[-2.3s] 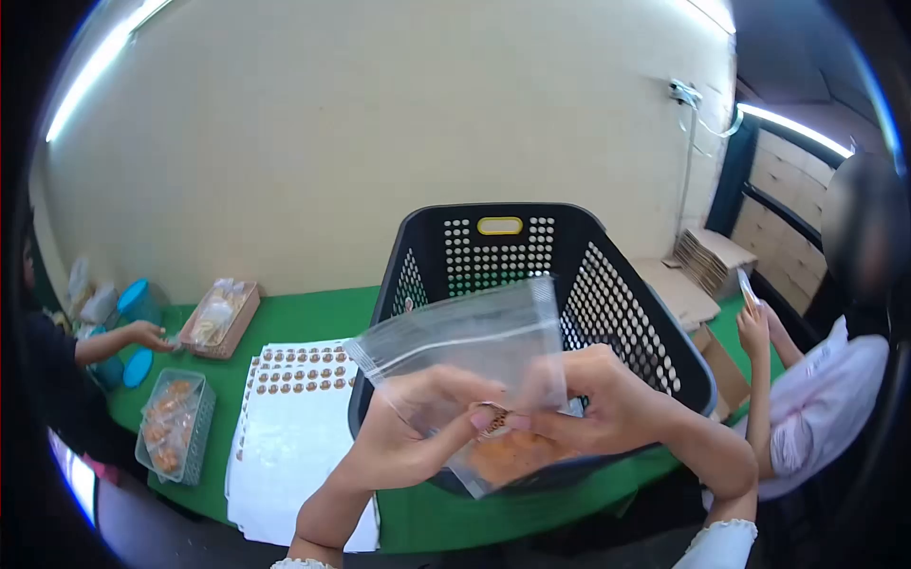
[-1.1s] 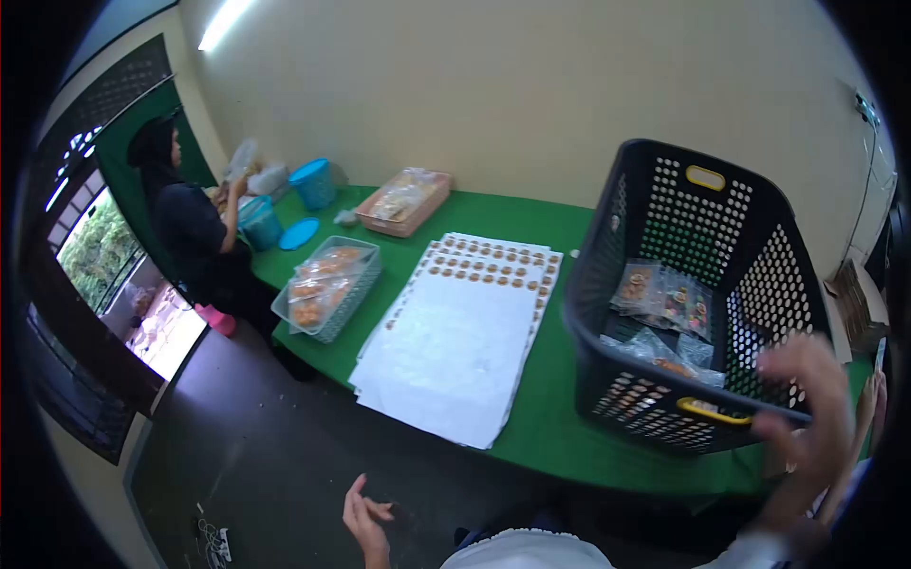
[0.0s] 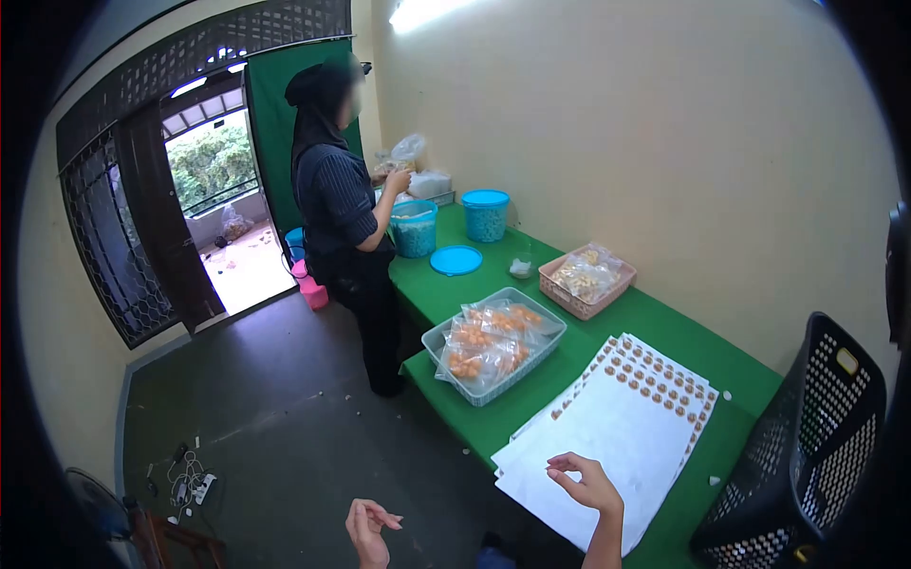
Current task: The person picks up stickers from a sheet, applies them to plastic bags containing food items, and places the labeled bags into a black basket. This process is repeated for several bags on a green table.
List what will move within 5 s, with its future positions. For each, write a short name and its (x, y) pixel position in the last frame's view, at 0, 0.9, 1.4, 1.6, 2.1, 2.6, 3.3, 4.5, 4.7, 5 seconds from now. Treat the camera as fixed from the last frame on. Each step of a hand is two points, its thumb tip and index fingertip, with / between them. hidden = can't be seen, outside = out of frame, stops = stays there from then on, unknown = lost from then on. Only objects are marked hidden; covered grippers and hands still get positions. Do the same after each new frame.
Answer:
clear zip bag of orange snacks: (471, 339) (471, 339) (479, 329) (453, 246) (590, 412) (583, 390) (570, 375) (570, 438) stops
white sheet of round stickers: (605, 452) (605, 452) (604, 449) (598, 440) (624, 398) (631, 437) (622, 448) (611, 451) (610, 443) (610, 443)
round brown logo sticker: hidden hidden hidden hidden hidden hidden (694, 418) (691, 423) (702, 429) (719, 431)
left hand: (352, 502)/(377, 515) (441, 324)/(437, 336) (462, 327)/(456, 333) (425, 268)/(427, 266) (537, 410)/(563, 402) (585, 404)/(580, 396) (572, 389)/(565, 378) (575, 450)/(564, 448) stops
right hand: (550, 474)/(552, 463) (569, 442)/(580, 441) (530, 495)/(544, 503) (538, 493)/(552, 503) (588, 430)/(609, 426) (701, 420)/(705, 421) (705, 421)/(703, 426) (691, 422)/(698, 422) (698, 430)/(699, 435) (721, 432)/(717, 436)

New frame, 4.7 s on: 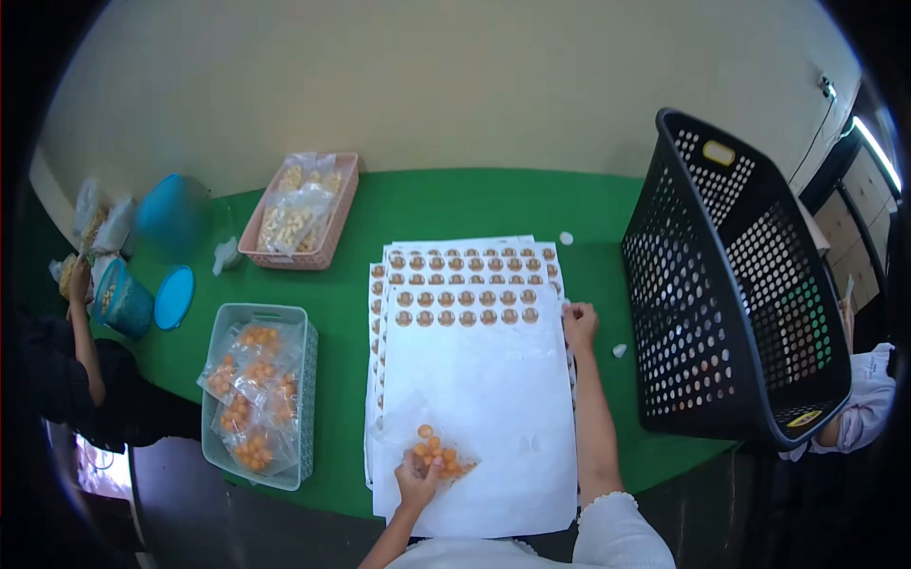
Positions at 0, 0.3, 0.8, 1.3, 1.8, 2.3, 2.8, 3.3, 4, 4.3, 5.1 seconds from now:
clear zip bag of orange snacks: (423, 444) (422, 445) (420, 432) (385, 484) (383, 559) outside outside outside (403, 567) (408, 561) (407, 551)
round brown logo sticker: (567, 306) (590, 298) (591, 349) (544, 492) outside outside outside outside outside outside outside
left hand: (439, 458)/(426, 461) (436, 456)/(425, 461) (432, 450)/(423, 443) (401, 511)/(393, 493) outside outside outside outside outside outside outside
right hand: (562, 309)/(567, 312) (595, 298)/(591, 304) (606, 358)/(596, 353) (542, 499)/(547, 493) outside outside outside outside outside outside outside

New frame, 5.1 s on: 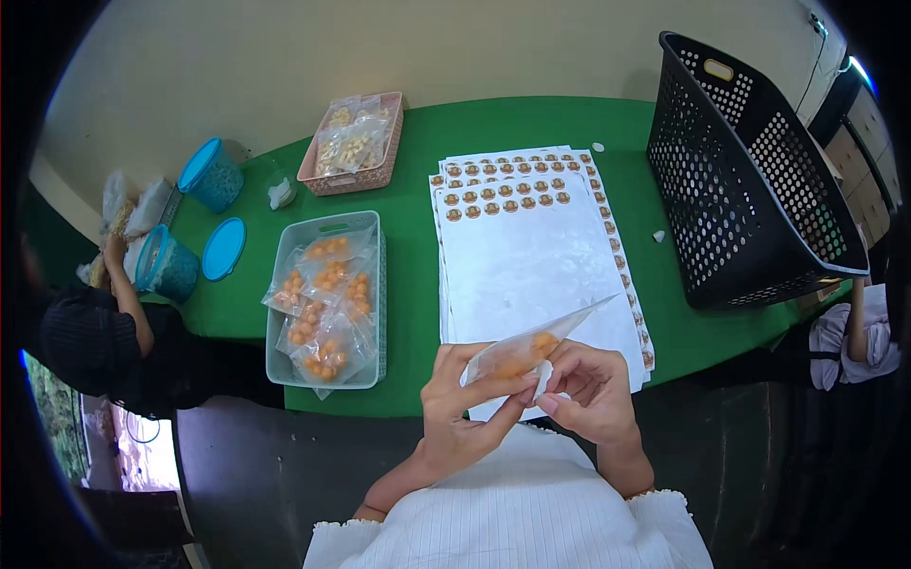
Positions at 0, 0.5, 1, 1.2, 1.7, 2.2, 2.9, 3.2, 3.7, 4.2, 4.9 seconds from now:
clear zip bag of orange snacks: (525, 351) (526, 355) (543, 375) (550, 375) (555, 367) (528, 357) (514, 341) (512, 344) (505, 346) (499, 345) (423, 331)
round brown logo sticker: (541, 380) (537, 382) (527, 391) (534, 391) (537, 388) (580, 403) (581, 386) (530, 382) (517, 381) (515, 379) (439, 357)
small white sticker backing: hidden hidden hidden hidden hidden (470, 370) hidden hidden hidden (470, 382) (531, 320)
left hand: (525, 395)/(530, 377) (518, 396)/(528, 377) (517, 413)/(516, 401) (524, 415)/(521, 405) (531, 406)/(528, 397) (502, 387)/(501, 374) (501, 369)/(506, 343) (511, 379)/(506, 344) (509, 381)/(501, 350) (505, 372)/(494, 359) (428, 347)/(411, 336)
right hand: (538, 402)/(543, 390) (536, 400)/(539, 389) (538, 412)/(537, 400) (545, 412)/(541, 397) (543, 404)/(546, 391) (581, 409)/(586, 400) (590, 404)/(595, 377) (557, 404)/(562, 370) (552, 407)/(551, 373) (549, 401)/(543, 373) (527, 324)/(533, 313)

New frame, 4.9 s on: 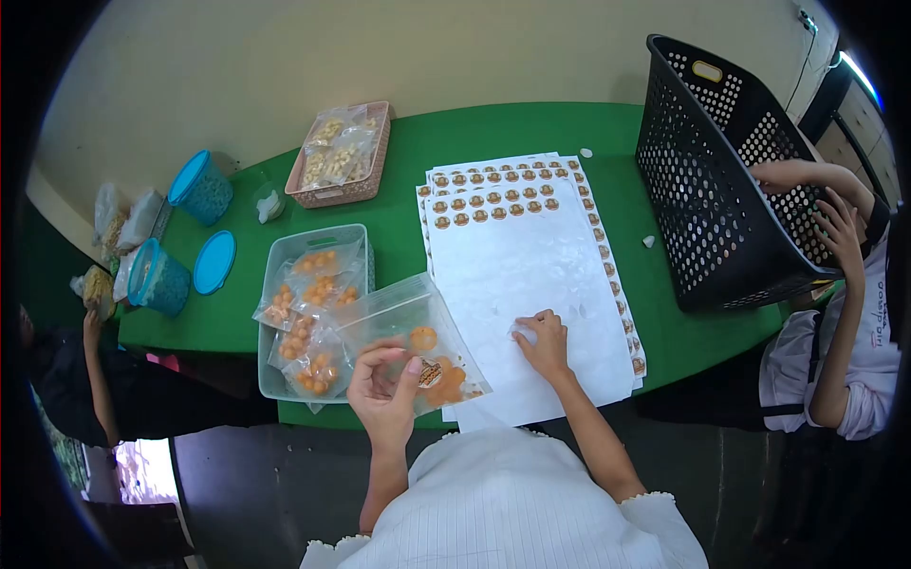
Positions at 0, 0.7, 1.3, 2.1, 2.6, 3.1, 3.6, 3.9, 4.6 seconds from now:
clear zip bag of orange snacks: (410, 349) (423, 344) (454, 369) (468, 442) (580, 525) (659, 565) (709, 559) (767, 503) (803, 406)
round brown logo sticker: (427, 374) (436, 368) hidden hidden (578, 562) outside outside hidden hidden
small white sticker backing: (521, 330) (680, 339) (677, 352) stops
left hand: (416, 365)/(399, 354) (434, 364)/(413, 344) (449, 415)/(440, 376) (452, 433)/(448, 398) (600, 530)/(596, 527) outside/(688, 567) (732, 555)/(736, 552) (787, 493)/(795, 483) (817, 401)/(826, 395)
right hand: (517, 334)/(522, 323) (677, 326)/(706, 332) (451, 392)/(446, 391) (465, 475)/(476, 455) (602, 541)/(604, 530) (682, 568)/(686, 568) (736, 561)/(737, 561) (790, 513)/(791, 508) (822, 413)/(829, 387)

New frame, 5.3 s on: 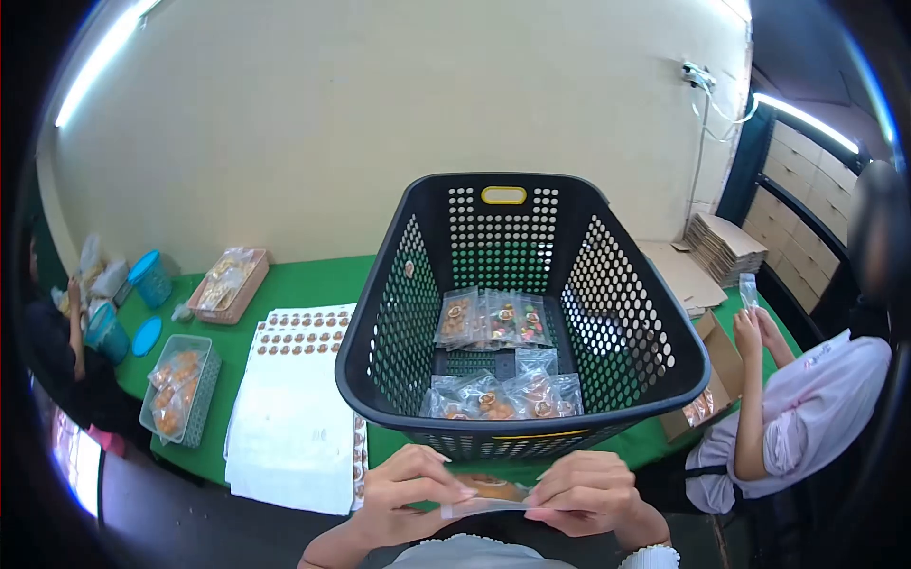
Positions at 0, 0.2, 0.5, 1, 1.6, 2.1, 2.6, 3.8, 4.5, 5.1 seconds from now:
clear zip bag of orange snacks: (488, 494) (597, 446) (655, 360) (600, 296) (586, 280) (585, 390) (512, 398) hidden hidden hidden
round brown logo sticker: hidden hidden hidden (660, 342) (631, 314) (603, 392) hidden hidden hidden hidden
left hand: (479, 515)/(472, 501) (504, 538)/(482, 488) (649, 453)/(658, 358) (666, 363)/(630, 293) (621, 245)/(613, 244) (566, 360)/(543, 340) (296, 512)/(280, 480) unknown
right hand: (528, 513)/(545, 506) (702, 441)/(691, 445) (712, 463)/(710, 396) (672, 325)/(655, 335) (639, 320)/(632, 298) (615, 340)/(603, 324) (739, 488)/(728, 436) (186, 457)/(191, 442) (165, 421)/(169, 402) (154, 405)/(142, 393)

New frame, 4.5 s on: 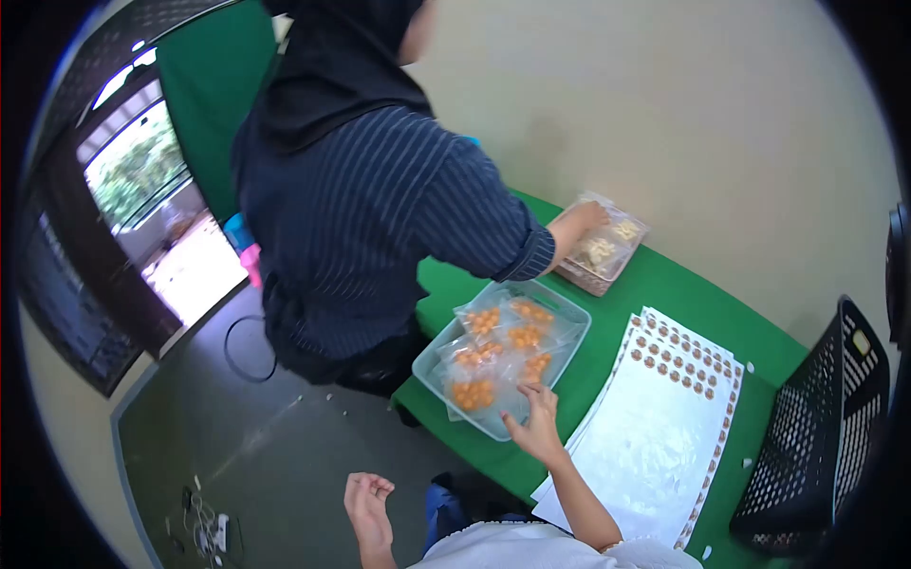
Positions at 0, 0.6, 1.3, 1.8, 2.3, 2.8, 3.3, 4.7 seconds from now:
clear zip bag of orange snacks: (473, 390) (503, 403) (556, 388) (547, 410) (540, 424) (523, 426) (517, 425) (554, 472)
round brown logo sticker: hidden hidden (710, 391) (710, 391) (709, 392) (709, 390) (695, 408) (561, 473)
left hand: (360, 480)/(369, 482) (510, 409)/(534, 365) (581, 388)/(584, 373) (604, 414)/(596, 397) (604, 428)/(593, 412) (582, 432)/(572, 415) (573, 430)/(559, 411) (547, 486)/(565, 454)
right hand: (506, 416)/(524, 391) (558, 427)/(551, 407) (689, 471)/(694, 468) (711, 389)/(713, 382) (708, 391)/(710, 382) (716, 384)/(716, 376) (706, 404)/(707, 398) (578, 476)/(593, 457)

